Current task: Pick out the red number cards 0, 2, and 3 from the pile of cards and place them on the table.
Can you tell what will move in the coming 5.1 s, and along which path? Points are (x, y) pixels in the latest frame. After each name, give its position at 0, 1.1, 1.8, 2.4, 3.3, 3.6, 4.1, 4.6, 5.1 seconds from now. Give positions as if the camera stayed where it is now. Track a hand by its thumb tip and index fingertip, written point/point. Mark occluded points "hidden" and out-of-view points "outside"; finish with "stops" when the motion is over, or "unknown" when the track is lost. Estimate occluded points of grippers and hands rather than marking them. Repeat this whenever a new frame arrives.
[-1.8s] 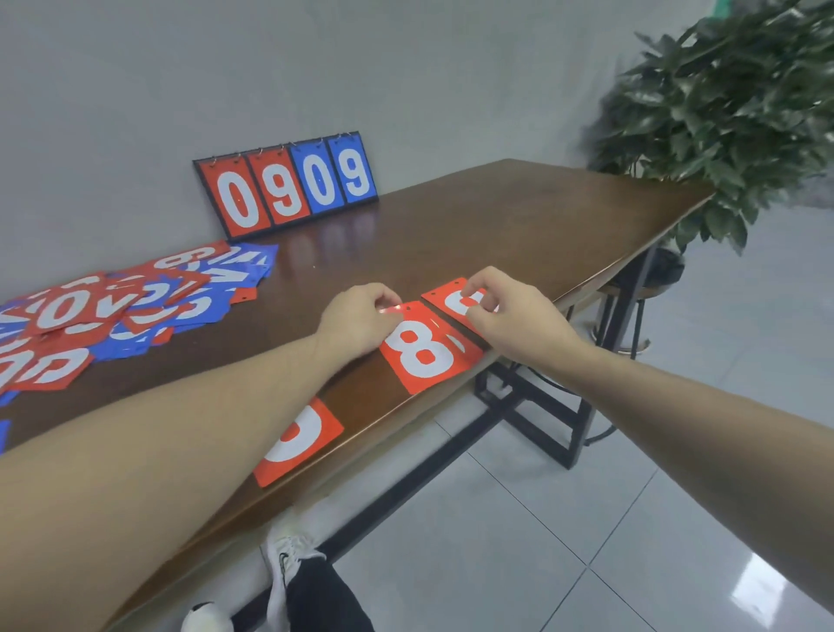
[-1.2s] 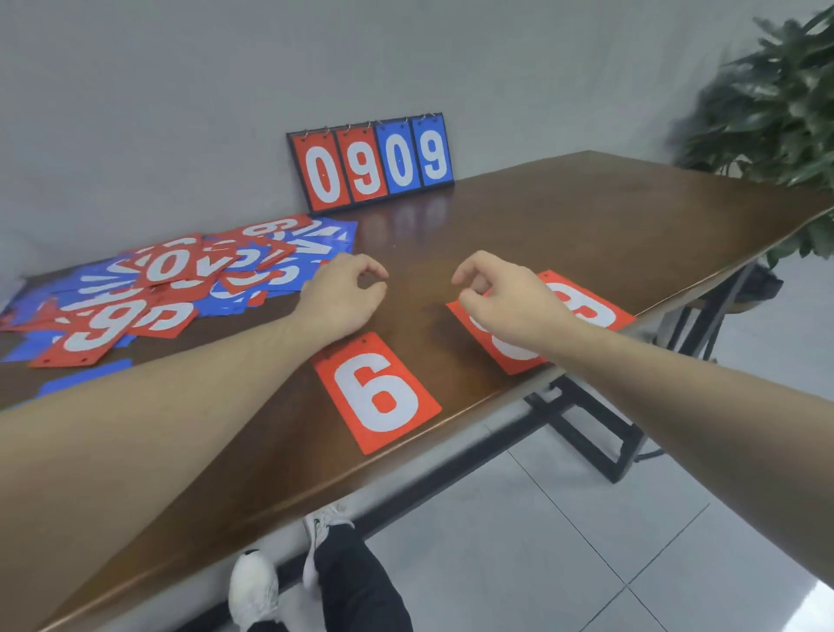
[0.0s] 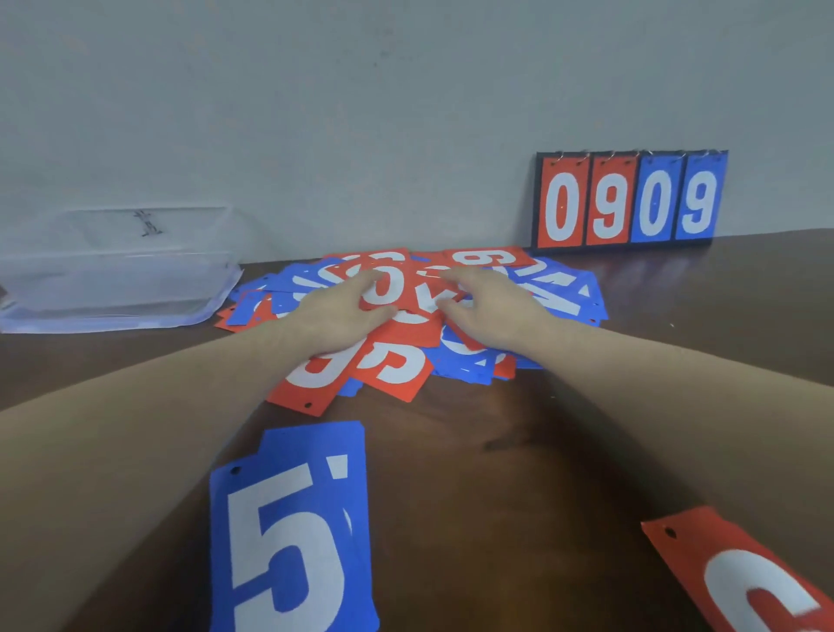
red number 0 card: (383, 285) (384, 281) (407, 268) (321, 355) outside outside outside outside outside
red number 2 card: (427, 295) (434, 303) (506, 316) (513, 406) outside outside outside outside outside
left hand: (397, 301)/(382, 273) (358, 292)/(387, 279) (371, 313)/(406, 273) (254, 473)/(249, 367) unknown
right hand: (439, 297)/(439, 274) (460, 314)/(451, 292) (549, 335)/(535, 296) (557, 452)/(534, 401) outside outside outside unknown

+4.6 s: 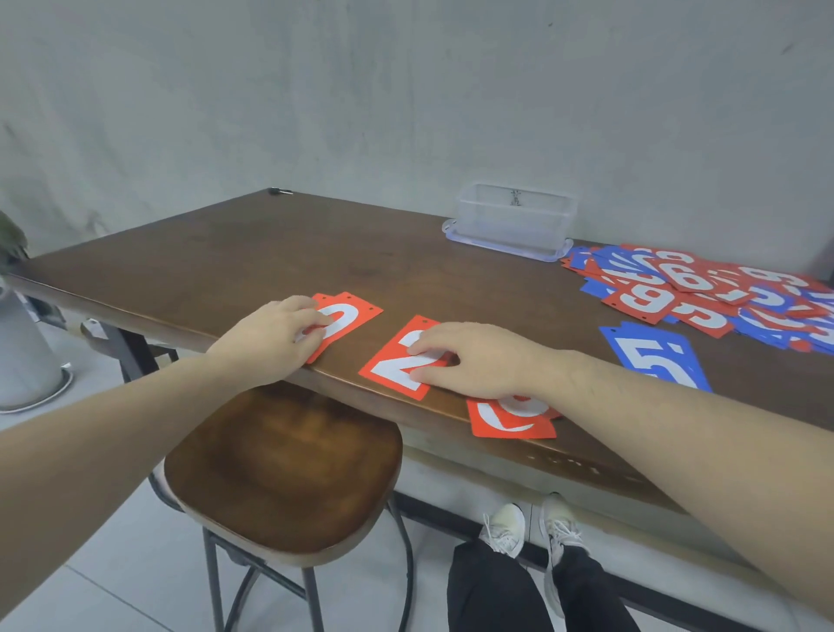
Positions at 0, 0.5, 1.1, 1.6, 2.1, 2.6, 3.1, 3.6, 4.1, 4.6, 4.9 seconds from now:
red number 2 card: (408, 357) (408, 364) (444, 362) (431, 387) stops
red number 3 cards: (512, 409) (518, 390) (520, 392) (512, 396) stops
red number 6 card: (685, 276) (685, 276) (685, 276) (685, 276) (685, 276) (685, 276) (696, 277) (675, 278) (667, 273) (674, 273) (681, 267)
red number 2 card: hidden hidden hidden hidden hidden hidden (734, 293) (731, 301) (751, 309) (821, 278) (760, 296)
left hand: (324, 329)/(331, 321) (393, 339)/(404, 332) (466, 383)/(475, 354) (517, 335)/(523, 325) (654, 296)/(647, 289) (695, 290)/(692, 270) (676, 272)/(671, 277) (658, 275)/(656, 272) (634, 276)/(650, 258) (661, 305)/(673, 285) (676, 312)/(712, 302)
right hand: (422, 366)/(408, 349) (484, 366)/(473, 356) (552, 410)/(522, 379) (627, 345)/(607, 333) (727, 322)/(714, 312) (735, 303)/(723, 296) (728, 300)/(727, 290) (732, 314)/(728, 300) (791, 341)/(802, 336) (789, 329)/outside (704, 351)/(721, 342)

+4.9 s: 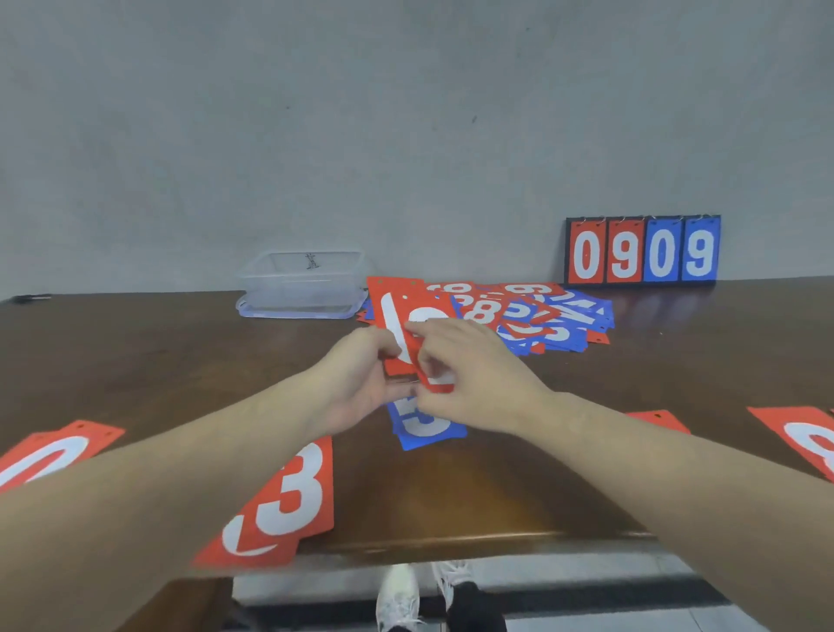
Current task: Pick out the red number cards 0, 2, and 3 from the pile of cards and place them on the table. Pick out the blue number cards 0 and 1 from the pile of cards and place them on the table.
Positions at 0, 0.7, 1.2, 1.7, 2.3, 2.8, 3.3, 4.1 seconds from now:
red number 6 card: (395, 319) (210, 369) (43, 402) (225, 393) (614, 414) (709, 452) (660, 445) (660, 445)
red number 2 card: (430, 341) (259, 418) (185, 473) stops
left hand: (399, 361)/(429, 343) (213, 394)/(229, 382) (37, 412)/(26, 386) (225, 420)/(206, 334) (587, 401)/(591, 380) (675, 430)/(656, 376) (621, 417)/(605, 386) (461, 322)/(448, 297)
right hand: (420, 395)/(433, 382) (311, 376)/(310, 346) (234, 422)/(225, 402) (334, 364)/(328, 358) (678, 359)/(666, 350) (806, 389)/(789, 379) (694, 380)/(681, 374) (549, 334)/(555, 313)

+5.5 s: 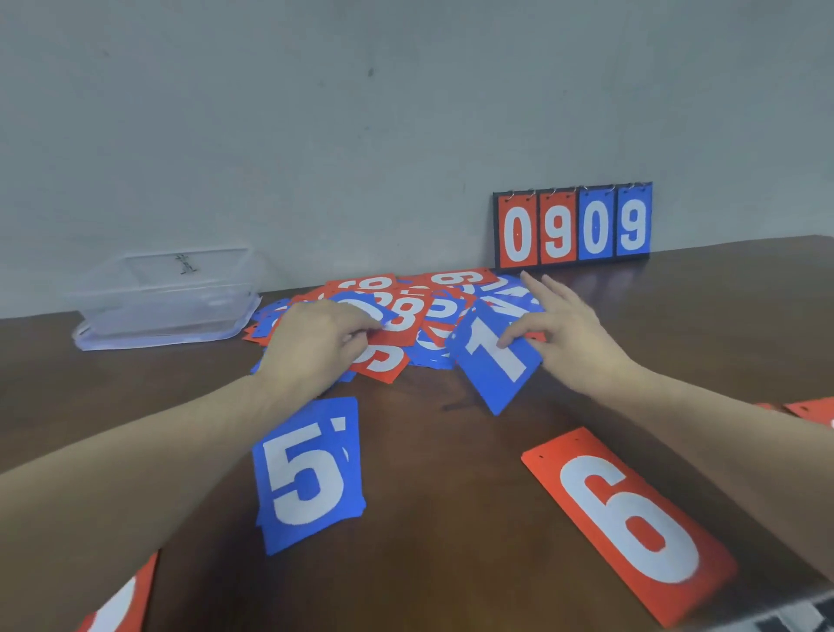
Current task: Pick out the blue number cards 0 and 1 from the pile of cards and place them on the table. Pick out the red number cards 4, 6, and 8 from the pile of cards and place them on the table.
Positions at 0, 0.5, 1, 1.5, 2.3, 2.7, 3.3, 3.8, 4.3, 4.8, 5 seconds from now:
blue number 0 card: (357, 311) (344, 361) (251, 420) (196, 389) (31, 423) outside outside outside outside stops
blue number 1 card: (495, 351) (433, 372) (352, 404) (343, 420) (167, 433) outside outside outside outside stops
left hand: (358, 330)/(375, 322) (314, 404)/(321, 367) (161, 475)/(145, 379) (92, 489)/(98, 456) outside outside outside outside (127, 444)/(160, 430) (307, 385)/(301, 351) (327, 370)/(317, 331)
right hand: (515, 345)/(498, 350) (486, 378)/(444, 356) (375, 419)/(367, 385) (361, 434)/(360, 407) (178, 447)/(175, 403) (10, 449)/outside outside outside (281, 406)/(274, 383) (381, 374)/(384, 350) (370, 355)/(380, 318)

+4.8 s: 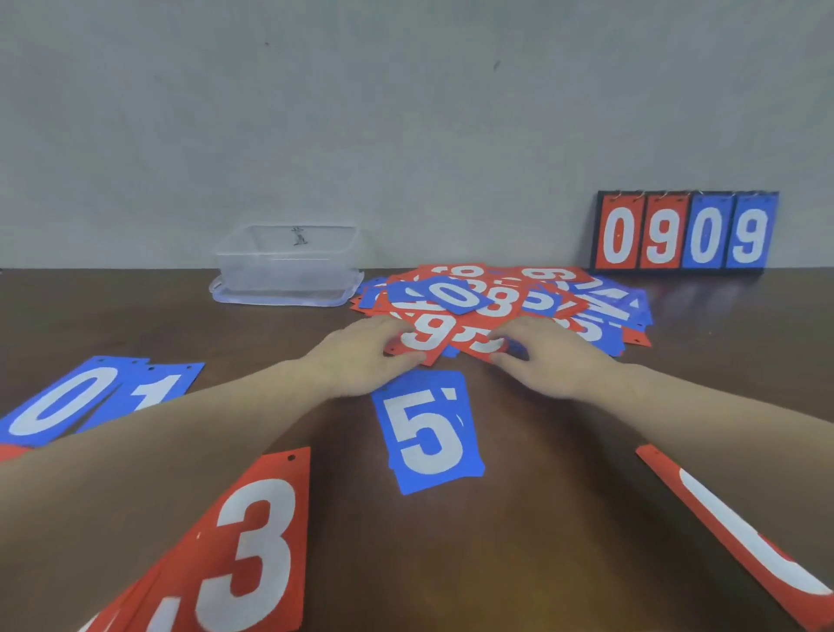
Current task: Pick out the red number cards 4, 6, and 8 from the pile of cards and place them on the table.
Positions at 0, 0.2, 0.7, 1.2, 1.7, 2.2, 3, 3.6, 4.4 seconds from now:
red number 6 card: (425, 332) (425, 332) (425, 332) (426, 328) (419, 325) (362, 303) (246, 340) (101, 374) outside
blue number 0 card: (453, 295) (453, 295) (450, 294) (460, 305) (488, 323) (514, 308) (365, 321) (239, 338) (37, 387)
left hand: (424, 354)/(414, 324) (437, 344)/(425, 308) (425, 309)/(416, 284) (446, 343)/(442, 298) (396, 327)/(405, 327) (325, 292)/(336, 287) (186, 330)/(175, 279) (25, 356)/(10, 311) outside
right hand: (490, 354)/(489, 333) (477, 336)/(484, 303) (449, 311)/(458, 287) (491, 310)/(478, 302) (513, 337)/(526, 333) (533, 306)/(509, 295) (407, 337)/(418, 294) (292, 367)/(309, 323) (97, 392)/(116, 349)

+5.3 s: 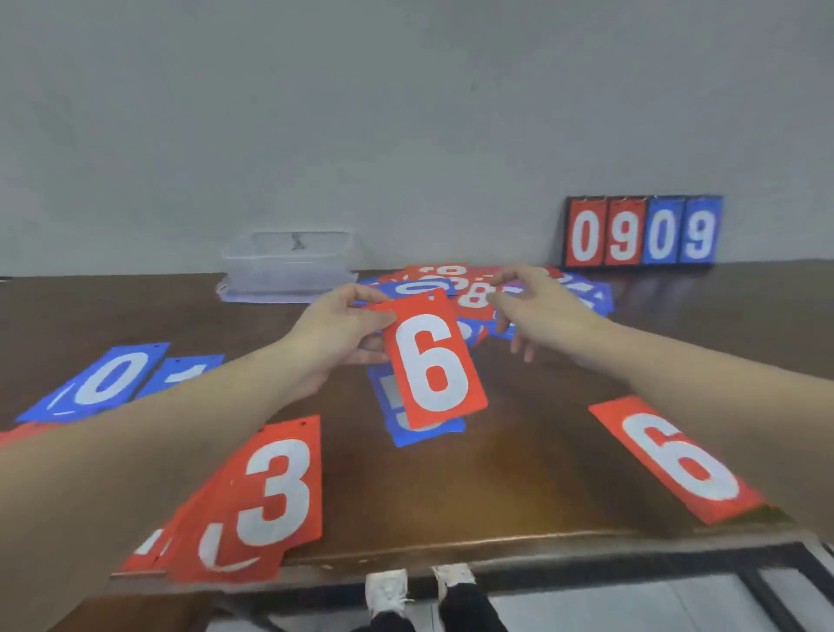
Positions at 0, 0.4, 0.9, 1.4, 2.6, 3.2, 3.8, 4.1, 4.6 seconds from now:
red number 6 card: (433, 360) (683, 395) (657, 443) (670, 460) stops
blue number 0 card: (432, 327) (432, 327) (432, 327) (432, 327) (447, 328) (428, 295) (410, 307) (404, 300) (390, 316)
left hand: (395, 317)/(389, 305) (639, 365)/(629, 341) (658, 398)/(657, 381) (563, 370)/(565, 353) (461, 334)/(456, 313) (446, 304)/(437, 277) (417, 280)/(412, 277) (398, 280)/(411, 271) (382, 300)/(397, 283)
right hand: (489, 294)/(489, 286) (743, 330)/(736, 319) (812, 373)/(797, 357) (661, 346)/(654, 336) (469, 307)/(480, 280) (463, 299)/(479, 273) (465, 306)/(477, 281) (473, 297)/(482, 259) (478, 320)/(492, 250)

